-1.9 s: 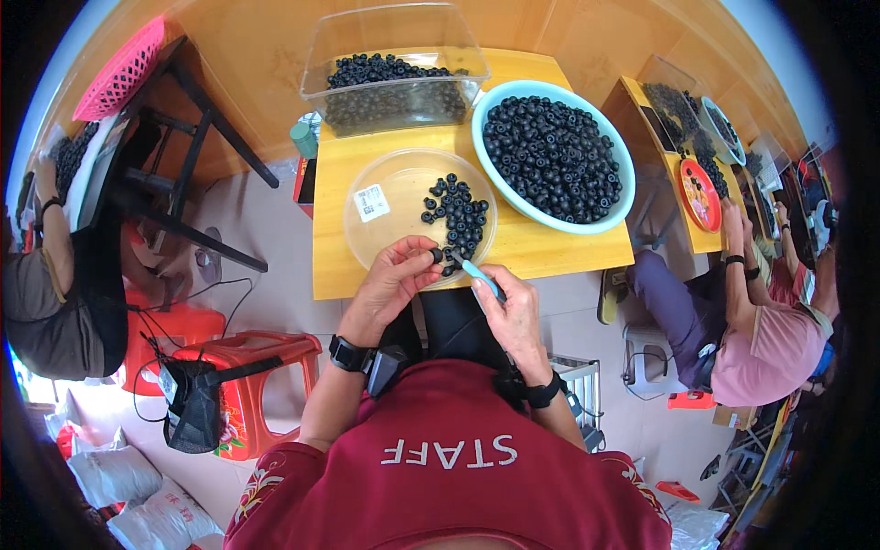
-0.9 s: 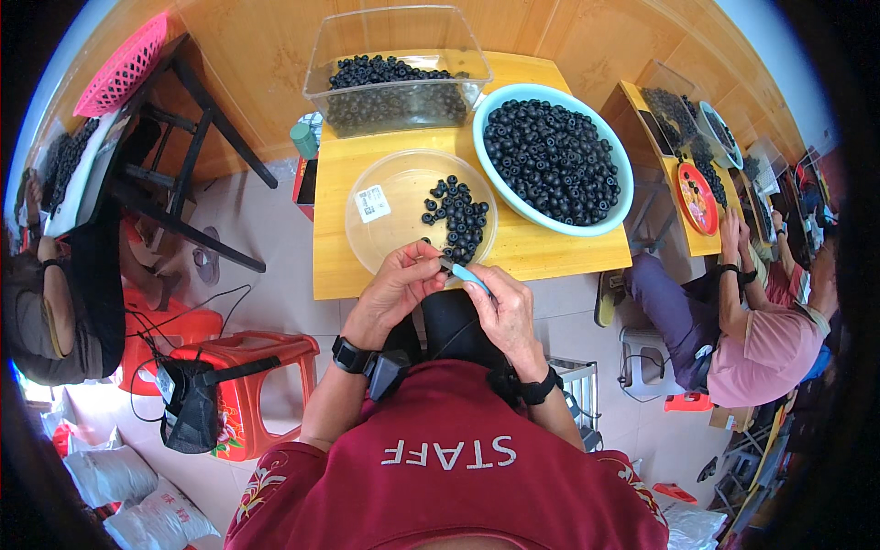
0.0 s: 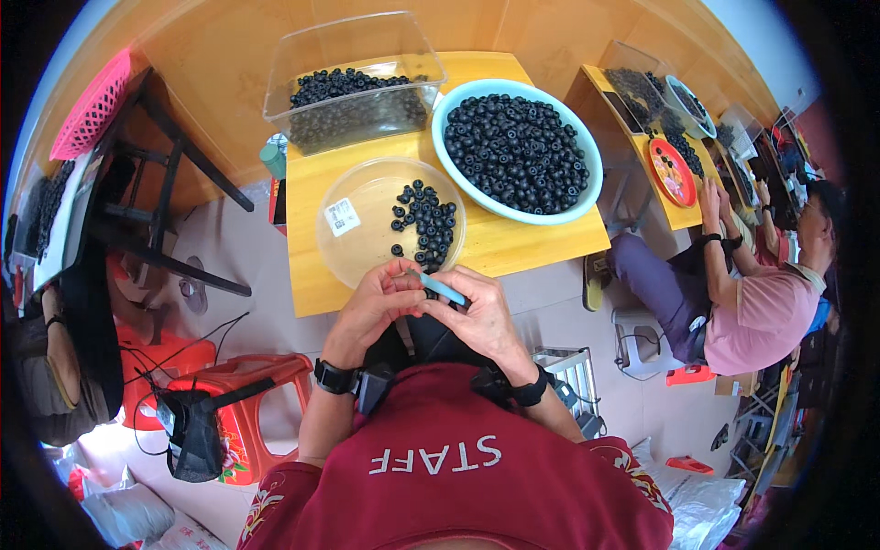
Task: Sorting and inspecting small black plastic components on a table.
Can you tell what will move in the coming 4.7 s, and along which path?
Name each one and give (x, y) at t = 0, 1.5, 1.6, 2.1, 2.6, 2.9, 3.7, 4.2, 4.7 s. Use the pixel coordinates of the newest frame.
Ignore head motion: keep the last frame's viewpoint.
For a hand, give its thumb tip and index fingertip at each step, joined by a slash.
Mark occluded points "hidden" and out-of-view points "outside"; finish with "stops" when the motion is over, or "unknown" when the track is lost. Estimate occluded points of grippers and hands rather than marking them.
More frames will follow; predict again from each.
light blue trimming knife: (440, 289) (469, 273) (468, 273) (452, 280) (438, 284) (438, 283) (470, 271) (498, 282) (492, 284)
small black plastic component: (397, 250) (401, 255) (399, 254) (409, 264) (412, 267) (411, 270) (403, 265) hidden hidden
left hand: (420, 293)/(418, 268) (405, 265)/(402, 254) (402, 264)/(399, 252) (402, 267)/(405, 252) (403, 269)/(406, 257) (402, 273)/(403, 264) (403, 266)/(401, 257) (443, 174)/(442, 163) (391, 207)/(393, 198)
right hand: (428, 304)/(427, 285) (463, 278)/(461, 270) (461, 279)/(459, 271) (446, 286)/(447, 273) (434, 291)/(436, 279) (439, 286)/(440, 273) (467, 275)/(469, 268) (496, 285)/(499, 278) (490, 287)/(492, 282)

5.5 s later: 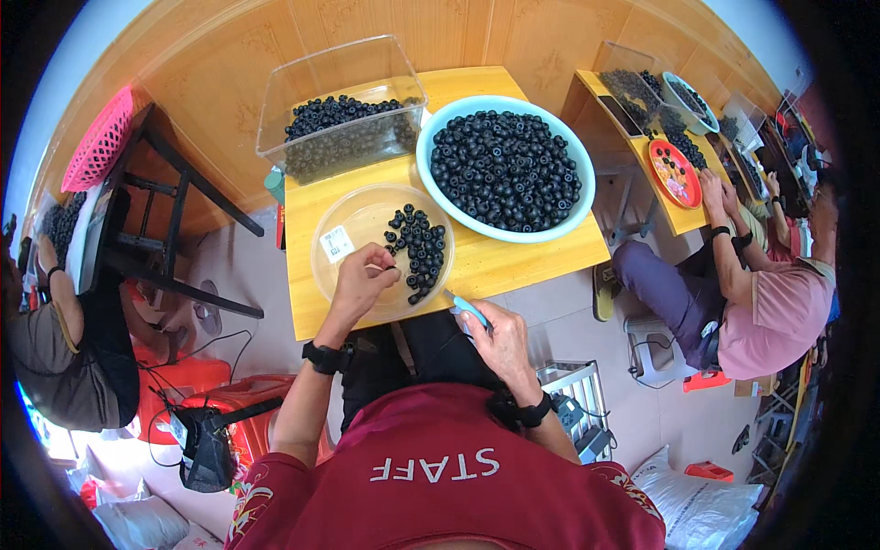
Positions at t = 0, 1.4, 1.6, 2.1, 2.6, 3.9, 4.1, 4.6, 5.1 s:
light blue trimming knife: (470, 311) (428, 305) (430, 304) (458, 299) (433, 308) (427, 330) (479, 296) (577, 210) (510, 277)
small black plastic component: (384, 268) (404, 292) (405, 293) (405, 297) (408, 297) (415, 338) (463, 299) hidden hidden
left hand: (395, 271)/(390, 264) (398, 296)/(399, 282) (398, 297)/(399, 284) (398, 299)/(398, 287) (398, 296)/(403, 286) (407, 338)/(412, 311) (413, 321)/(415, 300) (372, 294)/(374, 287) (389, 248)/(389, 241)
right hand: (464, 314)/(467, 309) (427, 312)/(429, 302) (430, 311)/(430, 299) (453, 302)/(455, 291) (432, 318)/(433, 303) (413, 347)/(412, 324) (462, 314)/(462, 295) (561, 217)/(572, 198) (501, 285)/(503, 275)

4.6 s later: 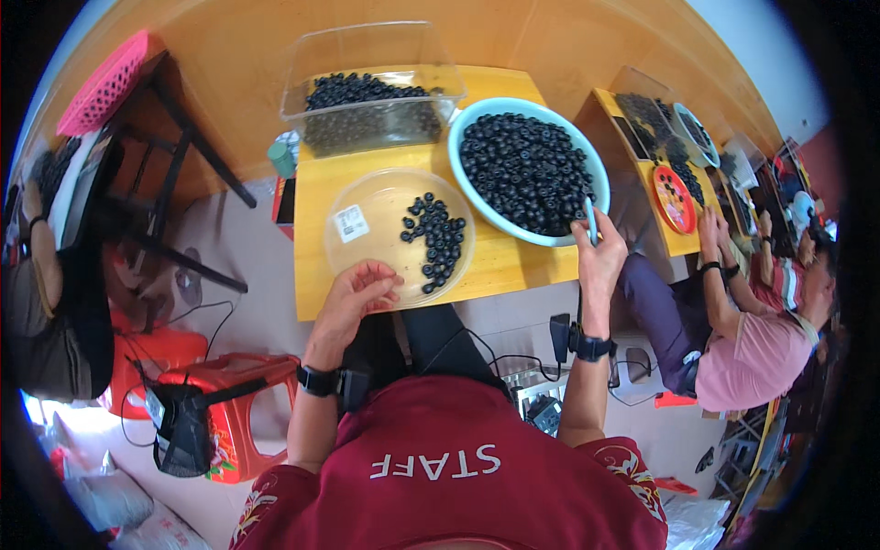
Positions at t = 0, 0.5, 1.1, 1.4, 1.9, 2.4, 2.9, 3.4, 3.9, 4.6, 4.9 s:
light blue trimming knife: (591, 220) (522, 276) (498, 285) (477, 291) (444, 301) (449, 297) (486, 266) (448, 294) (505, 268) (523, 272) (496, 285)
small black plastic component: hidden hidden (397, 258) (395, 280) (421, 280) (426, 280) (408, 300) (423, 293) (490, 269) hidden hidden
left hand: (388, 279)/(389, 273) (401, 235)/(401, 228) (400, 268)/(402, 254) (396, 285)/(399, 270) (410, 282)/(416, 269) (412, 284)/(418, 273) (399, 306)/(400, 292) (416, 294)/(418, 272) (415, 299)/(413, 283) (421, 267)/(418, 255) (424, 273)/(419, 261)
right hand: (577, 225)/(588, 208) (513, 283)/(515, 273) (492, 291)/(491, 285) (469, 296)/(469, 287) (443, 308)/(442, 294) (445, 304)/(445, 290) (488, 275)/(491, 265) (428, 305)/(432, 277) (485, 280)/(489, 264) (514, 277)/(521, 265) (493, 291)/(496, 280)

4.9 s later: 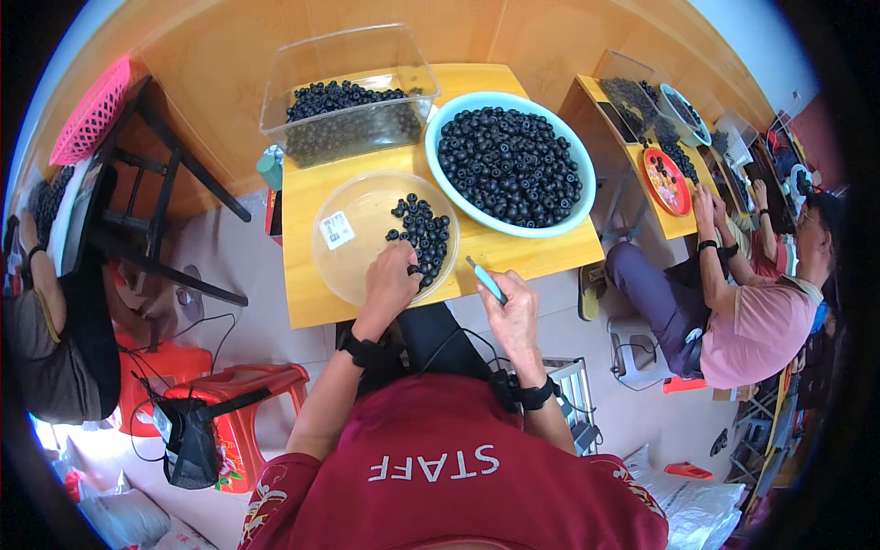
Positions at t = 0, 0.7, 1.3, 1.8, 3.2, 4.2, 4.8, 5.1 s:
light blue trimming knife: (487, 280) (453, 293) (437, 297) (439, 298) (444, 305) (520, 259) (416, 264) (423, 265)
small black plastic component: (413, 269) (402, 271) (416, 282) (417, 285) (429, 309) hidden hidden hidden
left hand: (416, 272)/(409, 261) (393, 272)/(394, 257) (407, 285)/(410, 271) (407, 287)/(405, 279) (418, 309)/(415, 289) (395, 232)/(395, 223) (417, 290)/(425, 274) (425, 285)/(435, 269)
right hand: (483, 287)/(486, 276) (447, 297)/(448, 288) (435, 302)/(436, 290) (435, 304)/(436, 292) (431, 320)/(428, 299) (511, 265)/(514, 253) (431, 283)/(432, 251) (440, 281)/(437, 260)

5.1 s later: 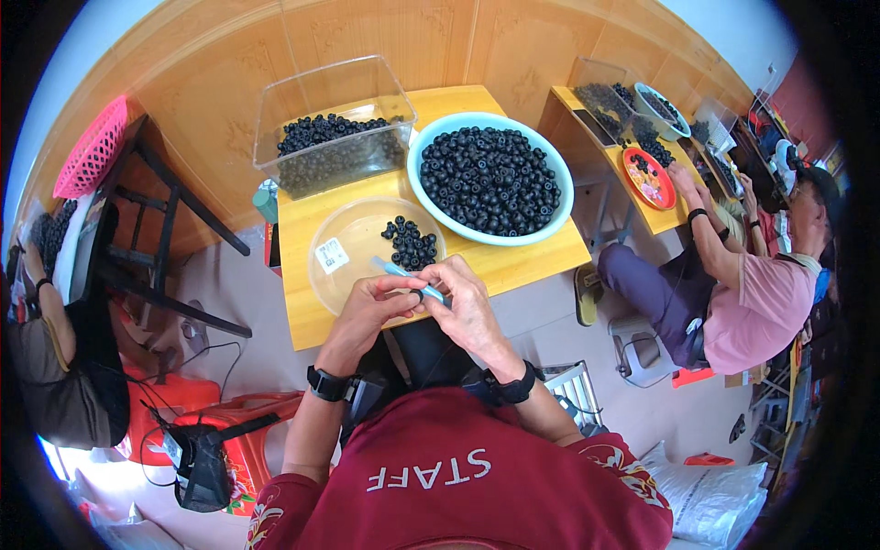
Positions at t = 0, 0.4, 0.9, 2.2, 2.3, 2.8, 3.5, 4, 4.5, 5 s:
light blue trimming knife: (411, 280) (399, 203) (393, 100) (405, 261) (415, 255) (476, 260) (436, 280) (421, 284) (443, 258) (461, 277)
small black plastic component: (417, 294) (403, 216) (385, 104) (420, 290) (421, 286) (422, 269) (409, 267) (395, 274) (391, 300) (396, 277)
left hand: (415, 299)/(423, 284) (394, 206)/(400, 192) (384, 90)/(392, 82) (419, 299)/(423, 280) (420, 296)/(423, 277) (420, 274)/(418, 258) (400, 272)/(403, 258) (383, 278)/(388, 263) (382, 299)/(384, 288) (394, 283)/(393, 267)
right hand: (429, 295)/(425, 275) (363, 409)/(352, 395) (293, 498)/(274, 493) (425, 297)/(419, 250) (431, 291)/(426, 245) (478, 271)/(467, 252) (448, 287)/(435, 269) (431, 290)/(417, 271) (454, 270)/(446, 257) (470, 284)/(464, 274)

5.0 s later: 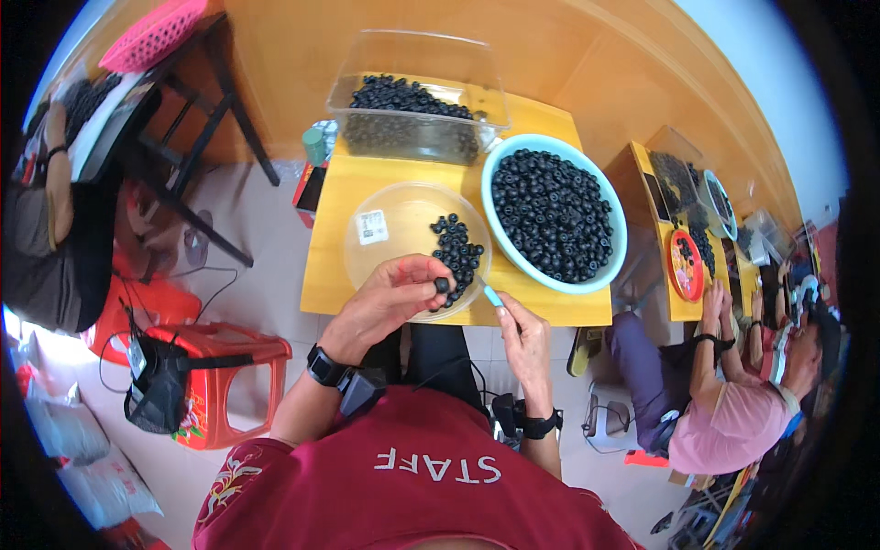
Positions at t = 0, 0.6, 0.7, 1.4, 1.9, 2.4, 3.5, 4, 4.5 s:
light blue trimming knife: (495, 300) (523, 325) (523, 324) (498, 324) (502, 320) (484, 305) (479, 302) (486, 305) (486, 321)
small black plastic component: hidden hidden hidden (429, 227) (439, 234) (445, 281) (444, 309) (450, 298) hidden
left hand: (437, 290)/(441, 273) (530, 187)/(527, 178) (539, 176)/(534, 159) (425, 235)/(431, 223) (434, 242)/(437, 232) (438, 281)/(445, 269) (437, 309)/(438, 299) (443, 301)/(446, 287) (457, 266)/(452, 256)
right hand: (501, 310)/(498, 298) (526, 335)/(526, 324) (526, 335)/(525, 323) (504, 334)/(506, 322) (506, 330)/(505, 320) (490, 317)/(488, 305) (489, 314)/(487, 302) (491, 318)/(487, 309) (491, 331)/(489, 324)

